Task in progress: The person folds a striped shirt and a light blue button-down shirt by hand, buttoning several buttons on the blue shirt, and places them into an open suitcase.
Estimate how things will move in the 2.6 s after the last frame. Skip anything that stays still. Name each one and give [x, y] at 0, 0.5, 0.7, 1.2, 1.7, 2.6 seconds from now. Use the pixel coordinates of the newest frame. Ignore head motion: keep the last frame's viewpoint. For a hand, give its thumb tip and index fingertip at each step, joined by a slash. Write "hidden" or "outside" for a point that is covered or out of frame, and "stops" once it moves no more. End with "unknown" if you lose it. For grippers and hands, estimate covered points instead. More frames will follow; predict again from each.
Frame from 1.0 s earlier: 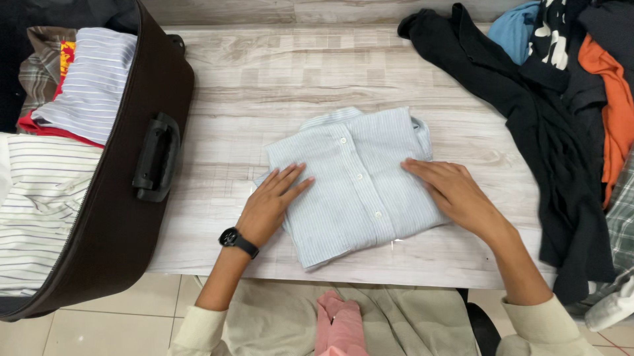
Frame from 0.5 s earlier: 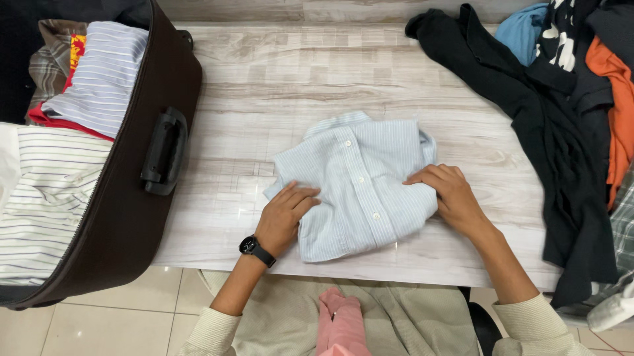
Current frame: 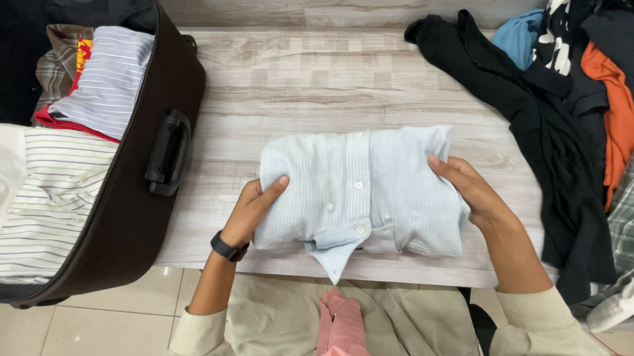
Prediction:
light blue button-down shirt: [359, 193] [349, 190] [350, 192] [348, 190] [349, 191] [346, 198]
left hand: [282, 183]/[291, 193] [292, 202]/[279, 198] [285, 201]/[267, 197] [279, 195]/[274, 204] [276, 205]/[268, 204] [297, 210]/[273, 204]
right hand: [433, 159]/[427, 171] [408, 191]/[416, 172] [410, 186]/[423, 170] [419, 185]/[425, 186] [423, 192]/[423, 192] [395, 210]/[412, 192]

